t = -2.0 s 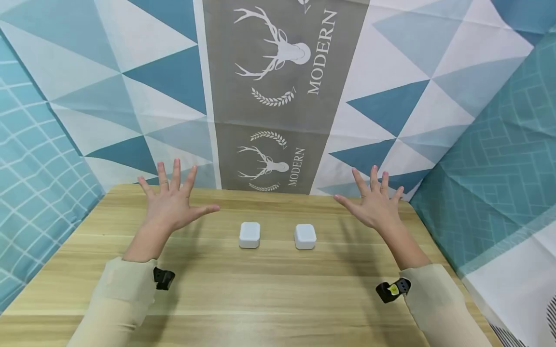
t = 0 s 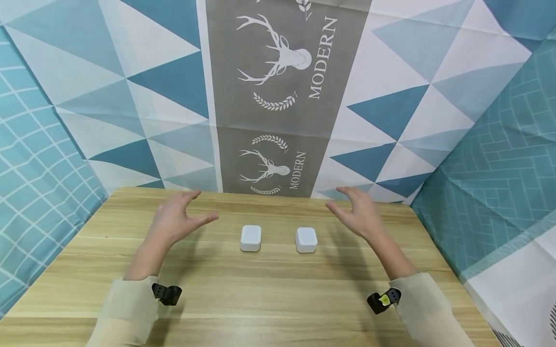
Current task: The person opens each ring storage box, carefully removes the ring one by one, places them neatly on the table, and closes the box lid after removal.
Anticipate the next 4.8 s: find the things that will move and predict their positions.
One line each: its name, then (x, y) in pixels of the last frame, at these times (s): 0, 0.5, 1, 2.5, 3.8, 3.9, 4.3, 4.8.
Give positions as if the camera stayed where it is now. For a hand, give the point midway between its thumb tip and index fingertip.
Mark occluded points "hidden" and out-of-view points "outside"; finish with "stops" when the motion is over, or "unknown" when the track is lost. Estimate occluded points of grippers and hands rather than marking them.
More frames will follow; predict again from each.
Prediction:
left hand: (201, 204) (203, 209) (207, 214) unknown
right hand: (328, 196) (322, 201) (315, 207) (289, 223) (265, 233) (263, 234) (257, 236) (250, 239)

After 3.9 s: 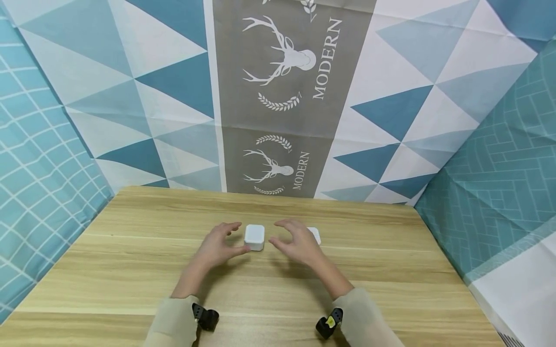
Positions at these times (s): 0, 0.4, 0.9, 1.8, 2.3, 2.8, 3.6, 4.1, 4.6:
right hand: (267, 233) (261, 235) (254, 238) (247, 239) stops

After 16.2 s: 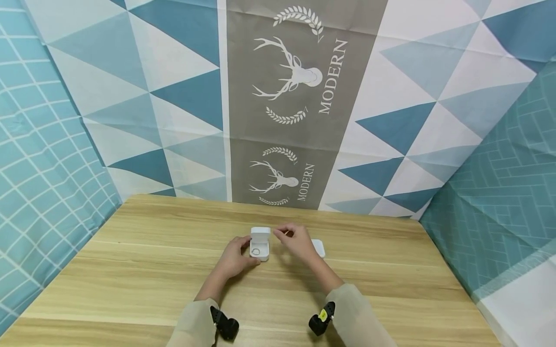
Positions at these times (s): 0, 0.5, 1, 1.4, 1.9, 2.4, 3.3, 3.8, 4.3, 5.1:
right hand: (268, 232) (265, 237) (259, 242) (256, 245) (253, 248) (251, 251) (249, 251) (248, 252) (249, 252) (253, 250)

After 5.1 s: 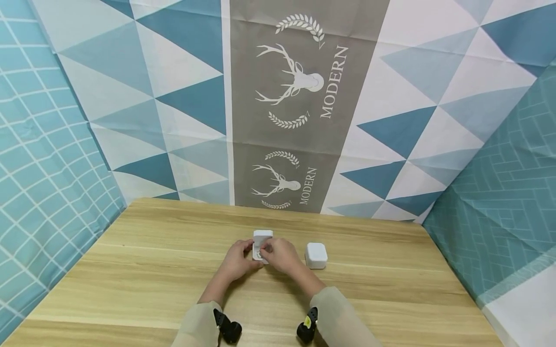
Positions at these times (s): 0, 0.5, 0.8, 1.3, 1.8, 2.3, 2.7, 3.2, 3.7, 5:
small silver ring: (261, 254) (263, 253) (262, 253) (264, 255) (263, 257) (263, 261) (262, 263) (261, 266) (261, 269) (257, 276)
right hand: (255, 253) (257, 251) (257, 252) (258, 254) (258, 256) (257, 259) (256, 263) (255, 266) (255, 268) (251, 277)

